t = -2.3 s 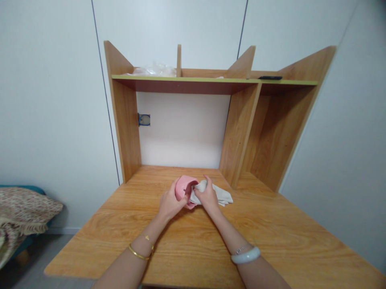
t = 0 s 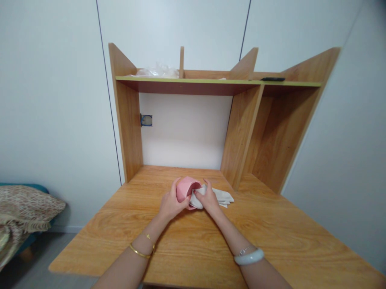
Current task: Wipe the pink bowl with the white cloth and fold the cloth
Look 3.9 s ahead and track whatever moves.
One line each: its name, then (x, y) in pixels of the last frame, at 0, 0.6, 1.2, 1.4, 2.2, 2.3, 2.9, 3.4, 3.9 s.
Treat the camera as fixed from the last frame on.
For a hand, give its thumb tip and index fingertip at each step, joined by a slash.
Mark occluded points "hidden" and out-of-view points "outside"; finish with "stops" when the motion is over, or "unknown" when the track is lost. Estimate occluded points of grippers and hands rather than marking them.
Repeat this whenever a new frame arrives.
left hand: (189, 197)/(180, 178) (188, 198)/(182, 180) (189, 199)/(187, 182) (187, 197)/(185, 181) (190, 199)/(188, 182) (190, 199)/(189, 182) (187, 197)/(185, 181) (190, 199)/(189, 183) (192, 198)/(182, 179)
right hand: (196, 191)/(203, 180) (190, 199)/(200, 182) (194, 192)/(202, 180) (192, 194)/(201, 179) (197, 192)/(204, 178) (197, 192)/(203, 178) (195, 200)/(200, 180) (198, 194)/(202, 178) (202, 191)/(204, 180)

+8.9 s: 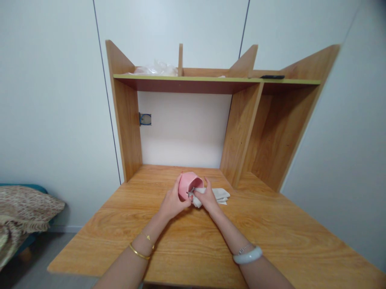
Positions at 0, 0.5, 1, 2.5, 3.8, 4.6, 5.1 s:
pink bowl: (190, 185) (190, 191) (188, 191) (189, 194) (193, 182) (191, 185) (190, 186)
left hand: (190, 198)/(181, 174) (189, 201)/(183, 178) (187, 201)/(183, 178) (189, 201)/(188, 182) (194, 201)/(181, 176) stops

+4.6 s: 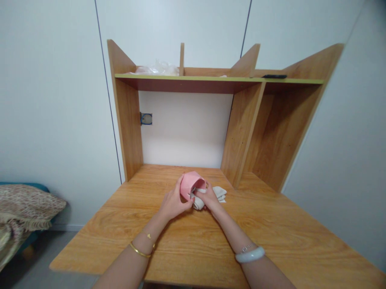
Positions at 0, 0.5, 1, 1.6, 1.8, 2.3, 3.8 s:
pink bowl: (192, 185) (191, 186) (190, 190) (183, 189) (178, 186) hidden (180, 183)
white cloth: (213, 195) (215, 195) (216, 195) (205, 193) (206, 193) hidden (197, 204)
left hand: (194, 200)/(182, 176) (190, 200)/(182, 176) (190, 202)/(185, 179) (180, 189)/(176, 178) (174, 184)/(169, 179) unknown
right hand: (192, 191)/(201, 180) (194, 191)/(205, 178) (196, 191)/(207, 176) (198, 188)/(206, 176) (201, 188)/(207, 178) unknown

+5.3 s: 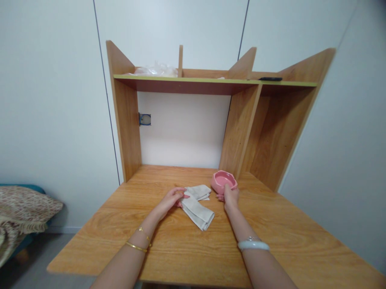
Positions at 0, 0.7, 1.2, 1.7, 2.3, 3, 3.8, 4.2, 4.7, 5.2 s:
white cloth: (196, 204) (196, 204) (196, 204) (196, 204) (196, 204) (197, 204) (179, 190) (179, 193) stops
left hand: (185, 194)/(186, 191) (185, 195)/(187, 192) (185, 196)/(187, 192) (185, 196)/(187, 193) (185, 196)/(187, 193) (187, 221)/(199, 210) (170, 183)/(170, 181) (154, 183)/(146, 173) (175, 196)/(180, 191) (169, 201)/(176, 193)
right hand: (224, 184)/(226, 184) (227, 185)/(229, 183) (232, 186)/(234, 183) (236, 186)/(238, 181) (239, 187)/(239, 183) (211, 186)/(205, 183) (203, 194)/(198, 193) (203, 190)/(201, 190) (205, 190)/(209, 193) (209, 190)/(207, 184)

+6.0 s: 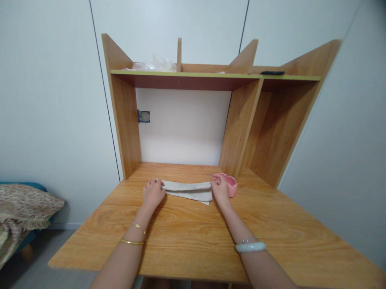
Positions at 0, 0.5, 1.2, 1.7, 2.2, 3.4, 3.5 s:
white cloth: (185, 190) (183, 190) (180, 190) (180, 190) (188, 192) (204, 199) (201, 199)
left hand: (161, 190)/(163, 187) (156, 181)/(160, 180) (164, 189)/(171, 187) (166, 194)/(175, 194) (178, 201)/(187, 198) (180, 196)/(182, 194) (180, 196)/(183, 194)
right hand: (213, 181)/(212, 177) (210, 183)/(207, 181) (203, 187)/(207, 193) (201, 192)/(203, 191) (209, 179)/(209, 175) (208, 177)/(208, 171) (200, 181)/(200, 175)

